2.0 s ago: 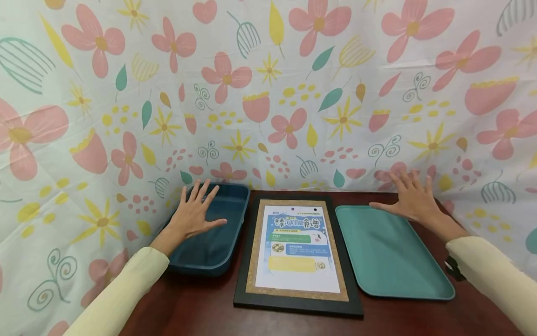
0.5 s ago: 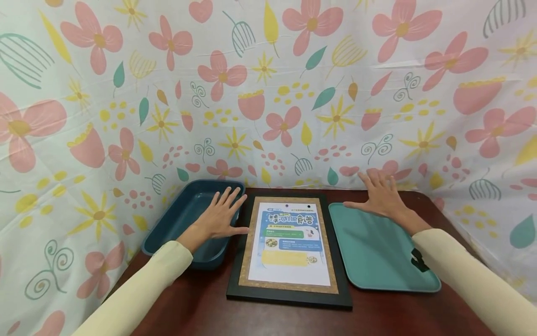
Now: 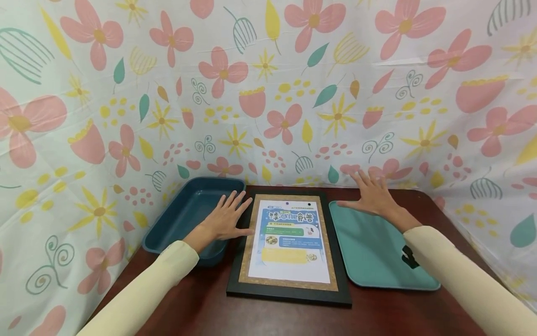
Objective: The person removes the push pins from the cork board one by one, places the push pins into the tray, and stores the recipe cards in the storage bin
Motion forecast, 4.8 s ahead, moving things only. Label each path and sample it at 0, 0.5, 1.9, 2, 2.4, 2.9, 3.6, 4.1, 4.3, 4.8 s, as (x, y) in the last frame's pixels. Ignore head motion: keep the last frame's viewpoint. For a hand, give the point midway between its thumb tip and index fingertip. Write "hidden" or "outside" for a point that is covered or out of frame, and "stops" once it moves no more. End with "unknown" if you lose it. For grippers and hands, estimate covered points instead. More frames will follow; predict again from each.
right hand: (354, 188) (343, 192) (317, 202) (315, 202) unknown

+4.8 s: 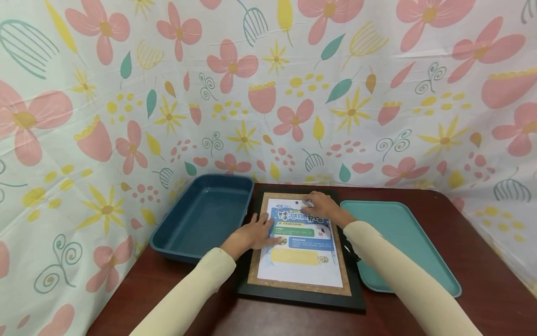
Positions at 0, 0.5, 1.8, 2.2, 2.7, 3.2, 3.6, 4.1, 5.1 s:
pink push pin: (297, 203) (297, 203) (296, 202) (296, 202) (297, 202) (297, 203) (297, 204) (304, 202) (330, 199)
right hand: (311, 204) (309, 203) (305, 203) (305, 203) (305, 204) (306, 206) (307, 206) (313, 202) (339, 200)

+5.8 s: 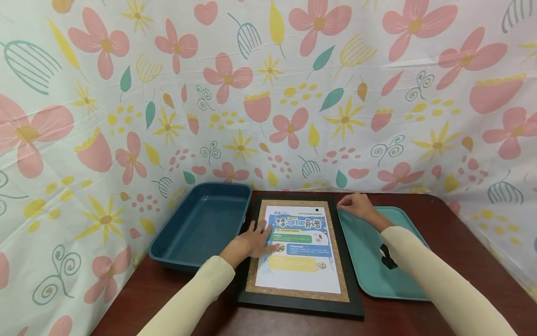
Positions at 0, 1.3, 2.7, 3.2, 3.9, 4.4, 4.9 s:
right hand: (347, 207) (351, 213) (342, 208) (334, 207) (327, 209) stops

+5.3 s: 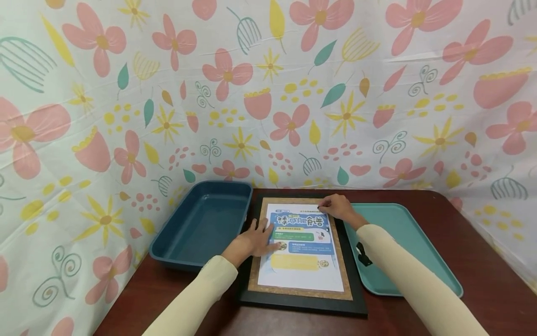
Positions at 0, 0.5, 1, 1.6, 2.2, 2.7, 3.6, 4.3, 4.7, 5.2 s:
black push pin: (319, 207) (318, 207) (319, 208) (319, 209) (321, 208) (327, 205) (342, 210) (345, 215) stops
right hand: (328, 208) (328, 208) (329, 208) (329, 210) (330, 208) (339, 205) (353, 211) stops

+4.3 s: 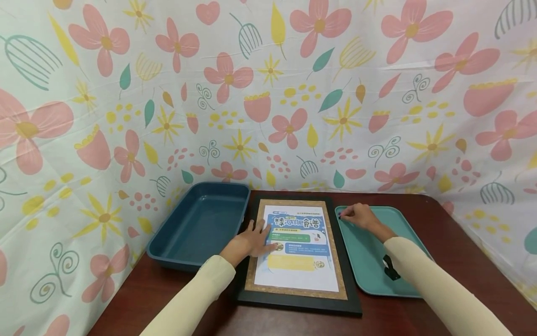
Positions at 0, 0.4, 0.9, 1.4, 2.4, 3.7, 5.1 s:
right hand: (351, 217) (351, 216) (350, 214) (343, 217) (334, 226) (331, 232) (333, 232)

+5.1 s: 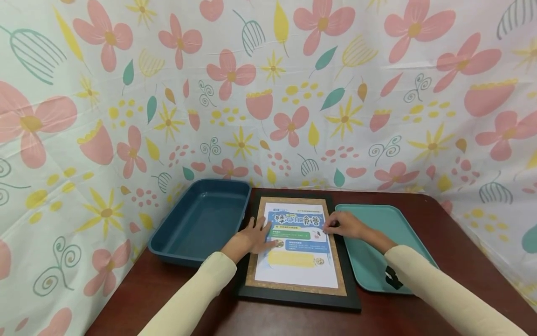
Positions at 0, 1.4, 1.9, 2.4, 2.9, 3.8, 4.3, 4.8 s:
small pale push pin: (324, 230) (337, 221) (344, 221) (342, 222) (341, 222) hidden hidden hidden
right hand: (333, 230) (347, 221) (353, 221) (351, 220) (351, 219) (337, 230) stops

